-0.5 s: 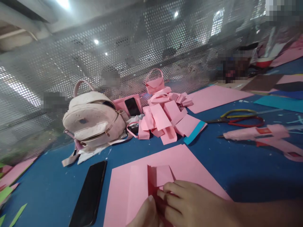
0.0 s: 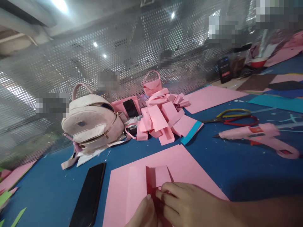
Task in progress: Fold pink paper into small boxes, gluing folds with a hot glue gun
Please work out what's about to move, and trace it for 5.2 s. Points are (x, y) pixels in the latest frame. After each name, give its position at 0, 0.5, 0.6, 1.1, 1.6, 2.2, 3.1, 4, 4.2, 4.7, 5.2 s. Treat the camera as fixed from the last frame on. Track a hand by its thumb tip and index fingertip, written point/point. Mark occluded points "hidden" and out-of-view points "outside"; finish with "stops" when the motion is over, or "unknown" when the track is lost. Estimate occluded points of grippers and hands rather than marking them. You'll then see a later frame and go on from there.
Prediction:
folded pink paper box: (150, 189) (151, 190) (149, 190) (142, 210) outside outside outside outside outside outside outside
right hand: (172, 225)/(160, 210) outside/(166, 213) (167, 226)/(166, 215) outside outside outside outside outside outside outside outside

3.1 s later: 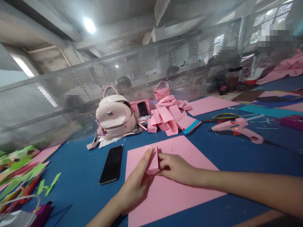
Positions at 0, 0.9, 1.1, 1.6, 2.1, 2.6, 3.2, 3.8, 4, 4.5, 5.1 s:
folded pink paper box: (156, 161) (160, 162) (161, 161) (161, 161) (160, 162) (162, 161) (160, 162) (163, 159) (169, 153) (167, 157) (167, 161)
left hand: (152, 173)/(152, 151) (150, 174)/(157, 154) (149, 174)/(158, 154) (149, 175)/(159, 155) (153, 172)/(159, 155) (161, 177)/(160, 152) (152, 172)/(154, 151) (160, 168)/(157, 148) (161, 162)/(166, 146) (159, 165)/(165, 153) (161, 167)/(168, 158)
right hand: (158, 173)/(161, 176) (168, 176)/(168, 180) (170, 174)/(169, 180) (171, 177)/(173, 182) (164, 176)/(167, 175) (166, 174)/(169, 177) (162, 178)/(164, 174) (166, 164)/(169, 166) (170, 159)/(167, 160) (171, 160)/(172, 161) (170, 170)/(172, 169)

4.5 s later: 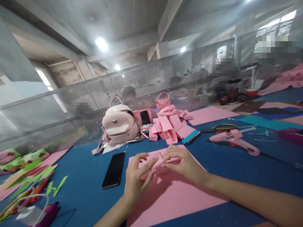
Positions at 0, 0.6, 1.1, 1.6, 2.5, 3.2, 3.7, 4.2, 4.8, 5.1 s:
folded pink paper box: (158, 161) (157, 164) (155, 165) (156, 169) (158, 168) (158, 167) (156, 165) (158, 167) stops
left hand: (152, 168)/(157, 157) (153, 169)/(158, 162) (155, 173)/(149, 151) (160, 177)/(160, 178) (158, 174)/(159, 182) (156, 174)/(159, 172) (157, 173)/(156, 155) (156, 174)/(161, 161) (156, 174)/(159, 163) (153, 174)/(160, 168)
right hand: (160, 163)/(161, 165) (158, 170)/(161, 170) (161, 168)/(159, 170) (161, 168)/(160, 172) (162, 169)/(159, 170) (160, 174)/(162, 178) (158, 174)/(156, 175) (159, 174)/(158, 175) (159, 173)/(159, 176) (159, 170)/(159, 172)

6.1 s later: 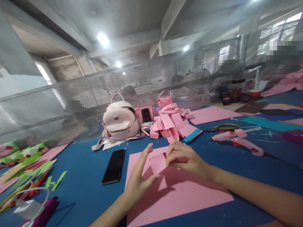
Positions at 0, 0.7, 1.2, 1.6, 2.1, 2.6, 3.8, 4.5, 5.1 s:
folded pink paper box: (162, 163) (161, 164) (161, 172) (160, 168) (160, 167) (162, 156) (161, 166) (162, 165) (158, 162)
left hand: (159, 173)/(151, 147) (161, 174)/(156, 155) (162, 185)/(152, 146) (161, 179)/(149, 144) (165, 181)/(162, 177) (153, 164)/(155, 164) (152, 166)/(152, 166) (146, 178)/(155, 172) (145, 175)/(154, 167)
right hand: (168, 164)/(168, 167) (167, 163)/(166, 165) (172, 168)/(169, 178) (174, 165)/(168, 173) (171, 170)/(165, 176) (171, 159)/(166, 149) (174, 159)/(174, 163) (172, 166)/(169, 169) (163, 173)/(154, 170)

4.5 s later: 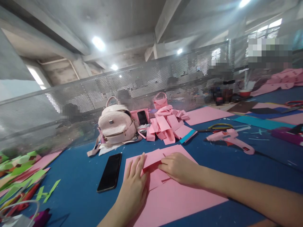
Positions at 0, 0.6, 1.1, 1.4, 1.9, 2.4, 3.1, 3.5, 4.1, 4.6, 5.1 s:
folded pink paper box: (156, 168) (153, 166) (150, 168) (150, 168) (150, 169) (150, 167) (153, 165) (151, 161) (146, 161) (147, 162) (147, 164)
left hand: (140, 183)/(149, 176) (140, 180)/(149, 171) (136, 181)/(146, 174) (136, 183)/(146, 175) (136, 173)/(144, 167) (141, 169)/(143, 169) (144, 169)/(143, 171) (146, 168)/(149, 168) (140, 167)/(141, 168) (138, 167)/(140, 167) (145, 169)/(146, 167)
right hand: (167, 169)/(164, 172) (158, 176)/(149, 174) (154, 173)/(146, 173) (158, 176)/(150, 172) (159, 180)/(147, 173) (158, 183)/(149, 173) (156, 188)/(151, 172) (157, 174)/(156, 174) (153, 159)/(148, 158) (157, 157)/(157, 155) (154, 167)/(159, 166)

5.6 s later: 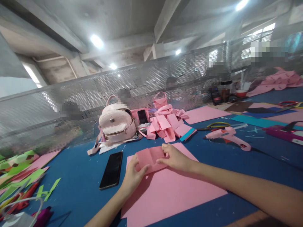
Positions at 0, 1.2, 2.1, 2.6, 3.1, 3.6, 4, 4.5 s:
folded pink paper box: (151, 160) (153, 162) (151, 159) (155, 168) (153, 164) (146, 164) (148, 172) (151, 183)
left hand: (149, 164)/(150, 160) (145, 164)/(148, 167) (148, 166)/(151, 168) (150, 172)/(155, 171) (141, 164)/(149, 166) (139, 162)/(137, 165) (141, 161)/(137, 166) (146, 166)/(140, 170)
right hand: (158, 159)/(166, 158) (163, 157)/(169, 160) (163, 158)/(160, 163) (167, 155)/(161, 161) (164, 151)/(156, 147) (162, 151)/(157, 143) (160, 159)/(152, 148) (160, 169)/(152, 162)

